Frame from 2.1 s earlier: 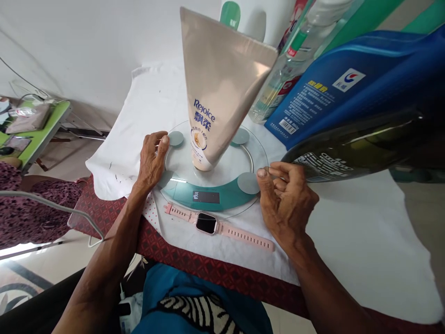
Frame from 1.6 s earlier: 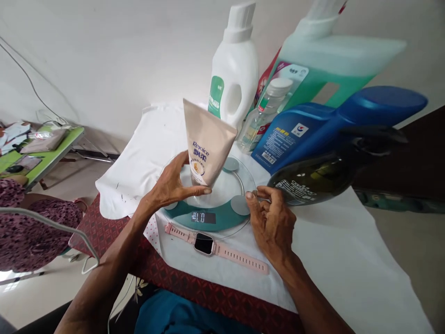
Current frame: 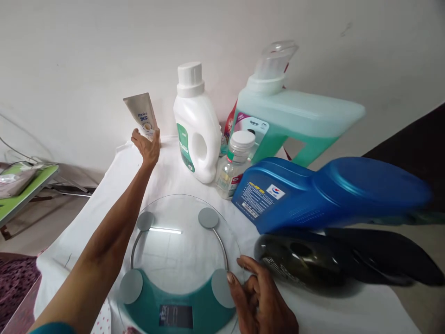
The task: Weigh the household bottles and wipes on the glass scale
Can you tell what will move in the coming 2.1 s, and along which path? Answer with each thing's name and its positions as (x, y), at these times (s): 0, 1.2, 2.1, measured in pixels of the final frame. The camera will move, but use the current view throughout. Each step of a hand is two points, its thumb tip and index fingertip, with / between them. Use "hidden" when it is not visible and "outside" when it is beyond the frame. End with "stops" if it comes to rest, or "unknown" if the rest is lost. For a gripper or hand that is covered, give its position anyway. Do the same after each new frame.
white detergent bottle: (197, 128) (174, 143) (155, 209)
left hand: (159, 130)/(143, 128) (166, 133)/(157, 158) outside/(44, 332)

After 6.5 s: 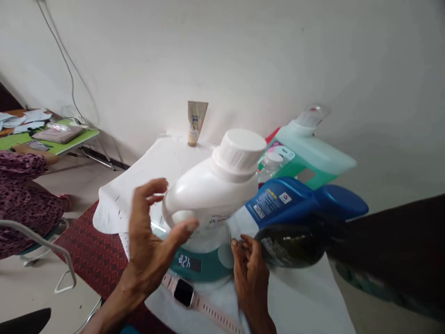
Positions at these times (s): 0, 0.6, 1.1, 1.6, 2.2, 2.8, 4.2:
white detergent bottle: (209, 193) (192, 129) (176, 125) (184, 117) (187, 120) stops
clear bottle with white cap: (268, 168) (268, 168) (268, 168) (268, 168) (268, 168) (235, 172) (232, 139)
left hand: (182, 216)/(166, 194) (173, 122)/(165, 144) (171, 113)/(163, 127) (179, 109)/(172, 119) (287, 165)/(270, 163) (253, 152)/(231, 158) (167, 173)/(171, 185)

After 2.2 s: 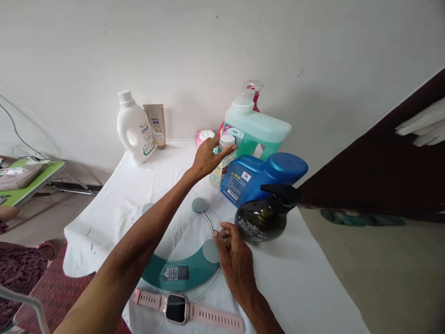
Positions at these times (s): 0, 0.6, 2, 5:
clear bottle with white cap: (222, 162) (183, 169) (157, 136) (157, 136)
left hand: (238, 146)/(227, 148) (195, 146)/(180, 157) (135, 189)/(144, 198) (319, 219)/(280, 177)

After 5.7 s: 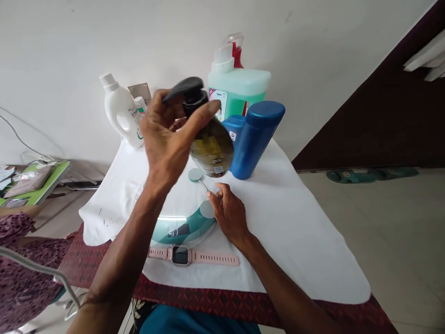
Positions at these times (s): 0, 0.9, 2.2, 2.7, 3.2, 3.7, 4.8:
dark olive pump bottle: (207, 137) (163, 172) hidden (145, 162) (122, 138) (129, 137) (129, 137)
blue motor oil bottle: (249, 139) (249, 139) (249, 139) (249, 139) (249, 139) (249, 139) (227, 128)

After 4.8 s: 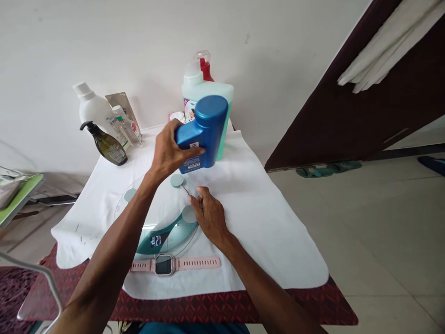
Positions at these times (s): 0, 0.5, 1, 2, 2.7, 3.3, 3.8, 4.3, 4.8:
blue motor oil bottle: (202, 136) (141, 184) (140, 180) (140, 180) (140, 180) (135, 188) (131, 153) (128, 126) (128, 126)
large green detergent jug: (205, 95) (205, 95) (205, 95) (205, 95) (205, 95) (205, 95) (205, 95) (205, 95) (206, 109)
left hand: (203, 152)/(184, 136) (149, 196)/(124, 186) (76, 182)/(111, 183) (101, 187)/(113, 198) (91, 195)/(116, 198) (133, 192)/(120, 190) unknown
right hand: (191, 195)/(194, 191) (189, 196)/(194, 193) (189, 198)/(195, 196) (189, 168)/(188, 175) (187, 165)/(185, 174) (185, 162)/(183, 174) (187, 159)/(184, 173) stops

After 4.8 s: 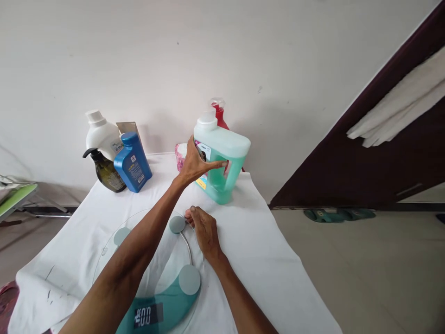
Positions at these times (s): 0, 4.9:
large green detergent jug: (218, 161) (78, 185)
left hand: (228, 163)/(204, 136) (65, 195)/(44, 189)
right hand: (193, 205)/(185, 219) (58, 164)/(81, 171)

